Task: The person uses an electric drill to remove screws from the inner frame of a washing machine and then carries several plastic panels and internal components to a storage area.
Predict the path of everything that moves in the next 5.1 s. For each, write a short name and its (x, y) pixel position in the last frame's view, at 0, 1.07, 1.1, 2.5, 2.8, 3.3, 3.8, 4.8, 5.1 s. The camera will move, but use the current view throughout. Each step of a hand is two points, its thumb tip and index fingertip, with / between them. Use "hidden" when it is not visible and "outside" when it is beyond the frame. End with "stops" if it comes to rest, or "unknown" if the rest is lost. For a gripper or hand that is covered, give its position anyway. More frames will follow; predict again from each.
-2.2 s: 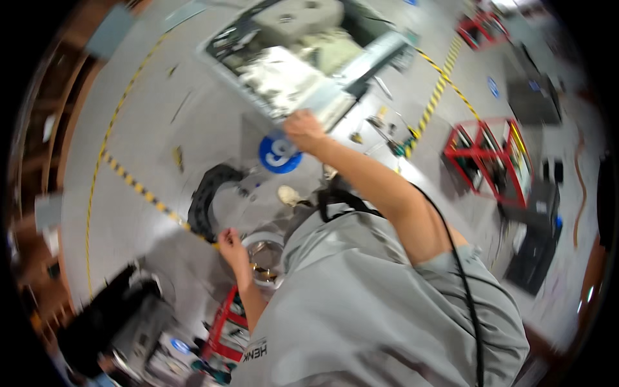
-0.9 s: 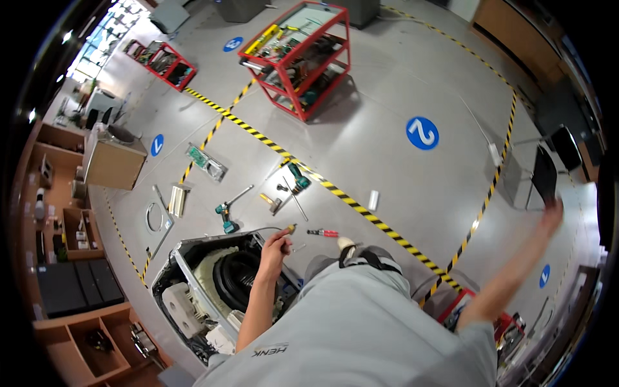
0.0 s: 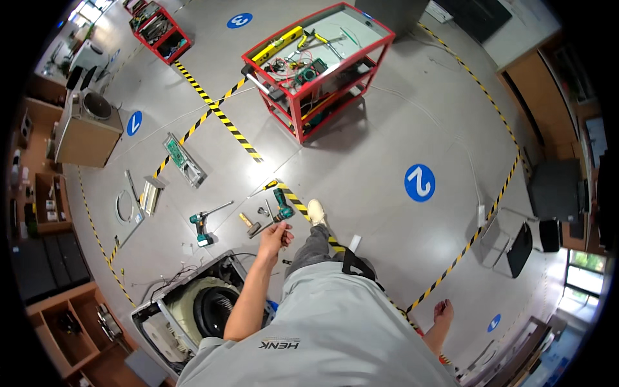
left hand: (283, 222)/(290, 228) (310, 93)/(311, 99) (310, 97)/(311, 103) (402, 251)/(403, 250) (396, 244)/(397, 243) (386, 248)/(387, 247) (352, 255)/(355, 255) (306, 249)/(309, 248) (311, 256)/(313, 256)
right hand: (447, 299)/(445, 301) (367, 31)/(368, 34) (365, 32)/(366, 35) outside outside (422, 18)/(426, 24) (387, 102)/(392, 105) (369, 112)/(372, 112) (370, 114)/(373, 114)

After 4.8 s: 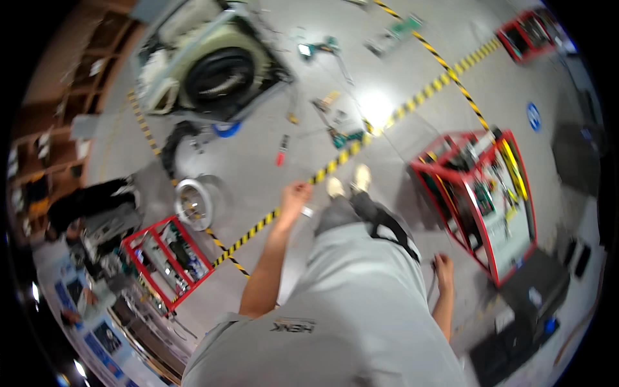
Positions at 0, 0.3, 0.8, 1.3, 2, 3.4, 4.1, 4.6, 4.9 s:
long green screwdriver bit: (505, 241) (505, 241) (505, 241) (505, 241) (502, 241) (474, 218) (317, 159) (310, 144) (319, 153)
left hand: (310, 184)/(310, 186) (302, 189)/(301, 189) (324, 167)/(320, 168) (415, 180)/(409, 182) (442, 195)/(436, 196) (468, 207)/(467, 215) (315, 152)/(322, 156) (311, 146)/(318, 148) (318, 145)/(327, 149)
right hand: (436, 256)/(434, 257) (434, 258)/(433, 259) (431, 274)/(429, 275) (494, 254)/(491, 256) (495, 243)/(492, 245) (465, 236)/(462, 232) (402, 187)/(406, 181) (352, 141)/(346, 134) (354, 149)/(349, 136)

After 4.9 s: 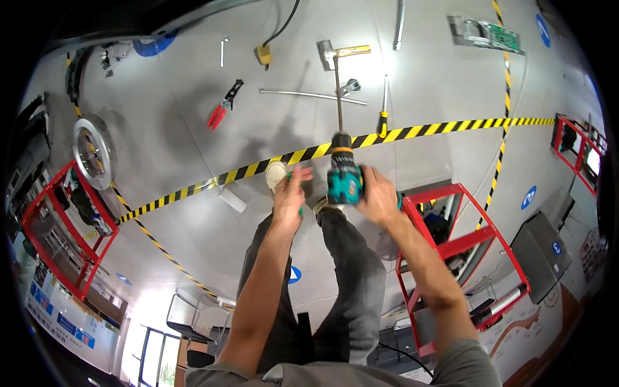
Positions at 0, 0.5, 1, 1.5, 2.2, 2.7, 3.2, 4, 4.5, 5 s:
teal and black cordless drill with orange ring: (346, 181) outside outside outside outside outside outside outside outside outside
long green screwdriver bit: (294, 196) hidden outside outside outside (456, 366) (463, 321) (469, 326) stops
long dark metal socket bit: (339, 94) hidden outside outside outside outside outside outside outside outside
left hand: (297, 166)/(310, 172) outside outside outside outside (461, 329)/(460, 322) (452, 318)/(453, 314) outside stops
right hand: (360, 195)/(362, 168) outside outside outside outside outside outside outside outside outside

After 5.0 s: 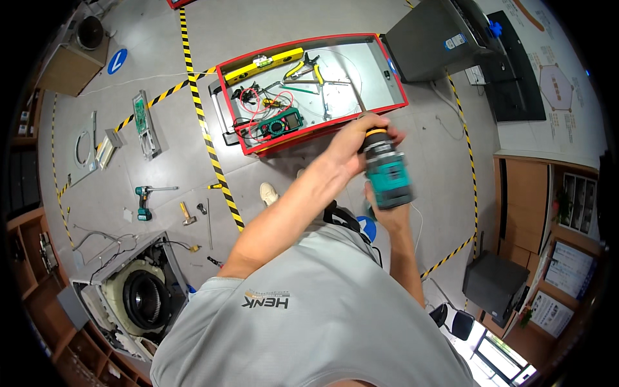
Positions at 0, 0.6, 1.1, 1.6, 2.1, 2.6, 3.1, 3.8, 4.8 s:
teal and black cordless drill with orange ring: (385, 174) (386, 157) (388, 162) (383, 173) (381, 170) (376, 161) (388, 129) (417, 110) (425, 121)
long dark metal socket bit: (352, 83) (314, 90) (313, 89) (331, 90) (332, 91) (332, 95) (340, 86) (354, 68) (354, 68)
left hand: (386, 124)/(385, 127) (367, 106)/(369, 112) (369, 111)/(371, 117) (373, 121)/(376, 125) (373, 119)/(376, 125) (369, 117)/(370, 122) (374, 96)/(381, 102) (398, 82)/(405, 92) (300, 93)/(302, 99)
right hand: (368, 187)/(374, 178) (370, 167)/(375, 154) (370, 172)/(375, 159) (363, 185)/(369, 174) (362, 180)/(367, 172) (359, 171)/(364, 165) (376, 139)/(378, 130) (410, 118)/(409, 112) (422, 130)/(414, 121)

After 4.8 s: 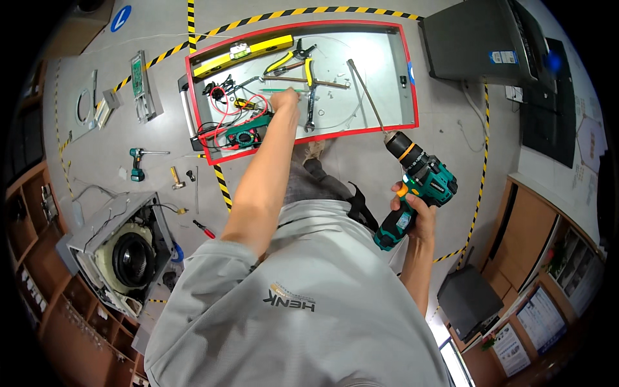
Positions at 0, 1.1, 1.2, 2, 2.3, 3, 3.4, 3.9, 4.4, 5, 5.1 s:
teal and black cordless drill with orange ring: (421, 183) (390, 234) (391, 235) (389, 238) (390, 243) (391, 240) (378, 235) (350, 228) (351, 215) (351, 207) (352, 209)
long green screwdriver bit: (282, 91) (174, 216) (174, 217) (161, 223) (161, 218) (160, 213) (180, 198) (195, 135) (211, 129) (212, 118) (218, 117)
left hand: (292, 86)/(294, 93) (268, 182)/(283, 161) (266, 181)/(281, 161) (258, 193)/(269, 174) (270, 197)/(268, 170) (267, 198)/(281, 179) (271, 183)/(303, 155) (315, 164)/(333, 145) (319, 149)/(333, 141) (332, 148)/(336, 134) (342, 159)/(344, 137)
right hand: (409, 197)/(408, 175) (383, 267)/(365, 237) (381, 267)/(364, 238) (383, 270)/(359, 244) (378, 273)/(362, 241) (374, 269)/(363, 206) (362, 267)/(353, 220) (334, 238)/(332, 197) (340, 226)/(344, 190) (374, 232)/(342, 185) (386, 236)/(343, 185)

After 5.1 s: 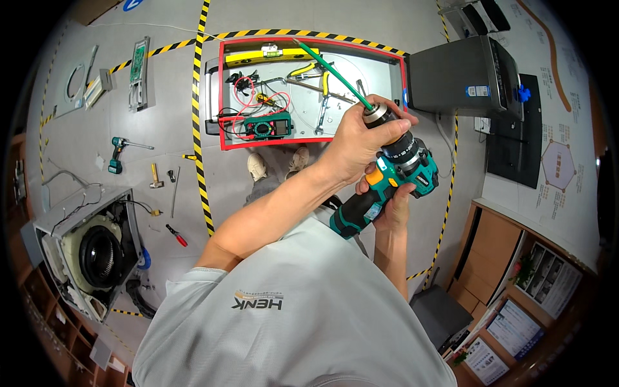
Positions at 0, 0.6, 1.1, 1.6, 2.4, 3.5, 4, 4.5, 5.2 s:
teal and black cordless drill with orange ring: (397, 168) (398, 171) (382, 165) (401, 163) (387, 161) (121, 252) (76, 261) (55, 259) (39, 264)
long green screwdriver bit: (335, 73) (343, 72) (334, 76) (340, 66) (323, 67) (105, 263) (72, 273) (53, 255) (49, 245)
left hand: (405, 123)/(400, 113) (406, 126)/(403, 118) (379, 105)/(379, 109) (398, 104)/(397, 105) (380, 104)/(381, 108) (152, 295)/(152, 283) (106, 316)/(105, 309) (76, 296)/(77, 292) (58, 242)/(55, 238)
right hand: (420, 189)/(377, 160) (420, 186)/(375, 164) (356, 184)/(366, 170) (388, 182)/(379, 158) (362, 176)/(367, 161) (130, 268)/(130, 247) (80, 271)/(82, 259) (58, 269)/(59, 256) (45, 276)/(42, 261)

